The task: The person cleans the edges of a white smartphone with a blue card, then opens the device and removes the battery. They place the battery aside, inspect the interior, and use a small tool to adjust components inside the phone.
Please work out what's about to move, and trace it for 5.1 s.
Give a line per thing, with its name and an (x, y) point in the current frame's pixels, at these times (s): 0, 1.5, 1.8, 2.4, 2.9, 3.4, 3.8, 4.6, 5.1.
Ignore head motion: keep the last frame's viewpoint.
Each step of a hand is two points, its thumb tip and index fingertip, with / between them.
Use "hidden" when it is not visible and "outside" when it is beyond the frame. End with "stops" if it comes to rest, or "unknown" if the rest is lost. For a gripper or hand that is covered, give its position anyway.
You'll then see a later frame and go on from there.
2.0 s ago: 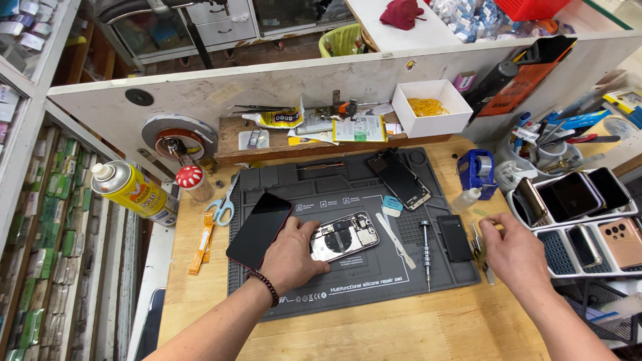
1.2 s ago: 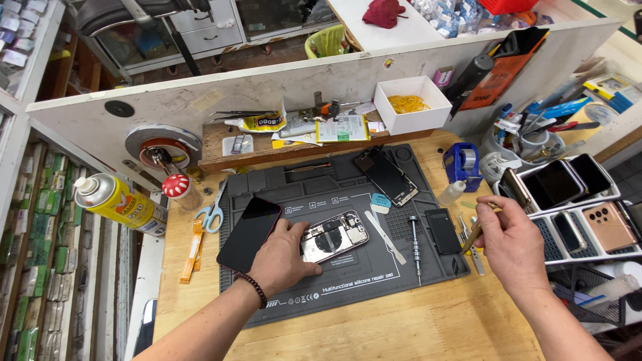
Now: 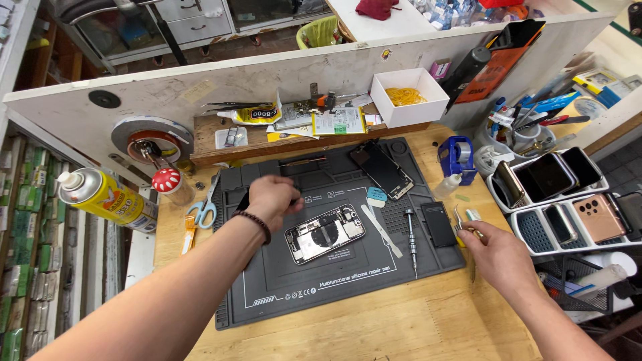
brass-handled pointed knife tool: (475, 241) (458, 246) stops
gold precision screwdriver: hidden hidden hidden (557, 127) (403, 220) (369, 213) (367, 189) (335, 204) (335, 204)
small black phone component: (295, 202) (307, 182) stops
left hand: (296, 192)/(294, 183) (465, 174)/(465, 175) (460, 179)/(459, 183) (447, 188)/(448, 186) (387, 243)/(389, 248) (314, 251)/(306, 237) (317, 257)/(298, 217) stops
right hand: (461, 233)/(466, 227) (475, 173)/(472, 173) (525, 156)/(530, 139) (551, 129)/(552, 125) (397, 212)/(391, 214) (356, 211)/(363, 212) (368, 188)/(371, 188) (325, 204)/(329, 189) (327, 202)/(328, 193)

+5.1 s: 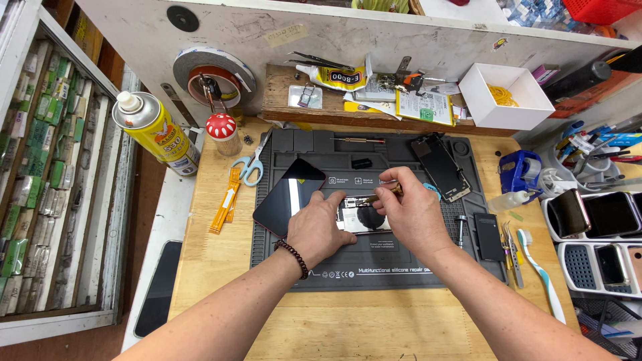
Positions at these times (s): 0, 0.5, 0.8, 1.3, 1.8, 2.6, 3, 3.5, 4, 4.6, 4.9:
left hand: (355, 243)/(343, 194) (355, 244)/(342, 194) (354, 244)/(343, 195) (354, 242)/(342, 194) (354, 242)/(342, 193) (354, 240)/(344, 193) (365, 207)/(362, 199) (361, 199)/(360, 199) (356, 237)/(342, 190) (357, 237)/(343, 198) (357, 237)/(343, 200)
right hand: (379, 190)/(381, 181) (378, 190)/(379, 180) (378, 190)/(380, 180) (363, 190)/(371, 186) (365, 185)/(360, 176) (356, 192)/(363, 180) (359, 181)/(357, 173) (356, 183)/(354, 175) (360, 184)/(367, 177) (362, 186)/(361, 169) (365, 185)/(358, 167)

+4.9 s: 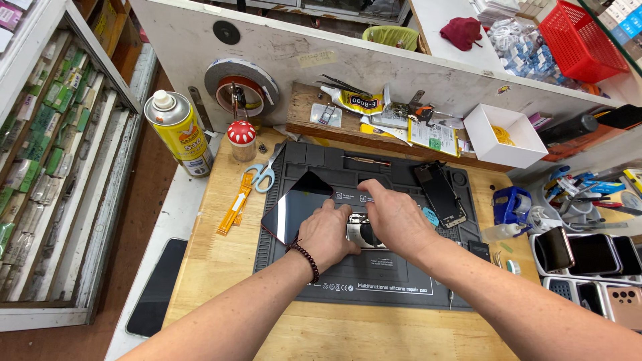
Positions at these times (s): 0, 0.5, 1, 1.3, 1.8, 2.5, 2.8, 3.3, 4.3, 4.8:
opened white smartphone: (368, 232) (367, 232) (367, 231) (367, 231) (371, 232) (378, 241) (369, 233) stops
left hand: (358, 255)/(347, 218) (358, 256)/(348, 217) (358, 255)/(347, 217) (358, 255)/(348, 215) (362, 244)/(352, 215) (375, 219)/(367, 213) (360, 255)/(352, 217) stops

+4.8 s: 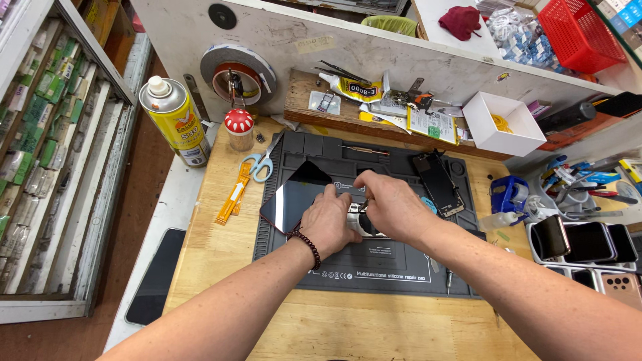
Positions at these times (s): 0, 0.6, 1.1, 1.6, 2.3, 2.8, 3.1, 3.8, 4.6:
gold precision screwdriver: hidden hidden hidden hidden hidden (445, 241) (454, 253) (450, 261) (446, 270)
left hand: (359, 243)/(349, 206) (358, 243)/(350, 205) (358, 243)/(348, 206) (359, 243)/(348, 209) (357, 243)/(349, 205) (355, 238)/(341, 202) (344, 224)/(340, 220) stops
right hand: (371, 200)/(361, 185) (373, 201)/(358, 187) (369, 196)/(360, 178) (360, 188)/(367, 184) (364, 197)/(350, 183) (445, 229)/(435, 236) (436, 254)/(428, 253) unknown

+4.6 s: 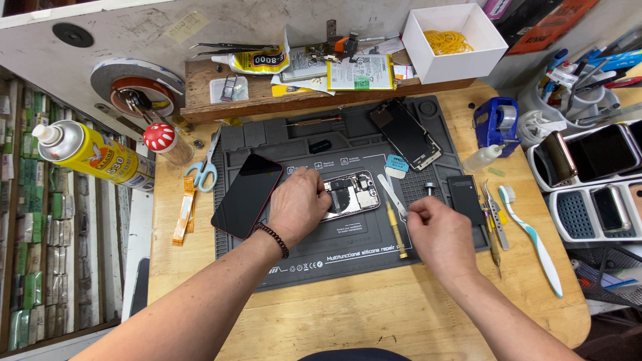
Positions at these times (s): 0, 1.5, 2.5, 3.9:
left hand: (323, 194)/(318, 193) (321, 185)/(321, 184) stops
right hand: (411, 214)/(412, 210) (401, 217)/(400, 214) stops

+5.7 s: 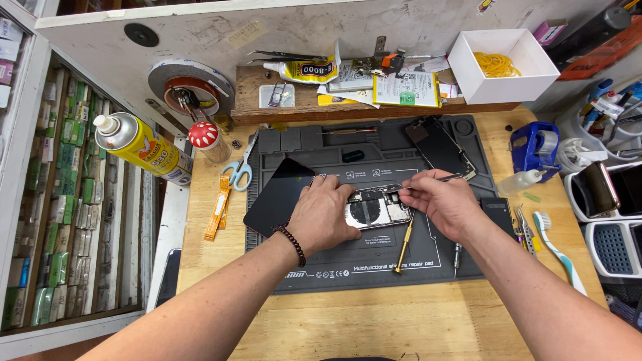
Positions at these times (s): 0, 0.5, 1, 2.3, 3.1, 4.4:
flat metal pry tool: (434, 182) (434, 185) (431, 183) (431, 185) (459, 169) (441, 214)
left hand: (356, 238)/(351, 191) (358, 240)/(350, 193) (359, 240)/(351, 192) (358, 240)/(350, 193) (361, 240)/(349, 196) (363, 204)/(356, 199)
right hand: (414, 181)/(414, 181) (415, 182)/(413, 183) (413, 180)/(412, 182) (411, 183)/(410, 184) (434, 177)/(429, 169) (453, 196)/(433, 207)

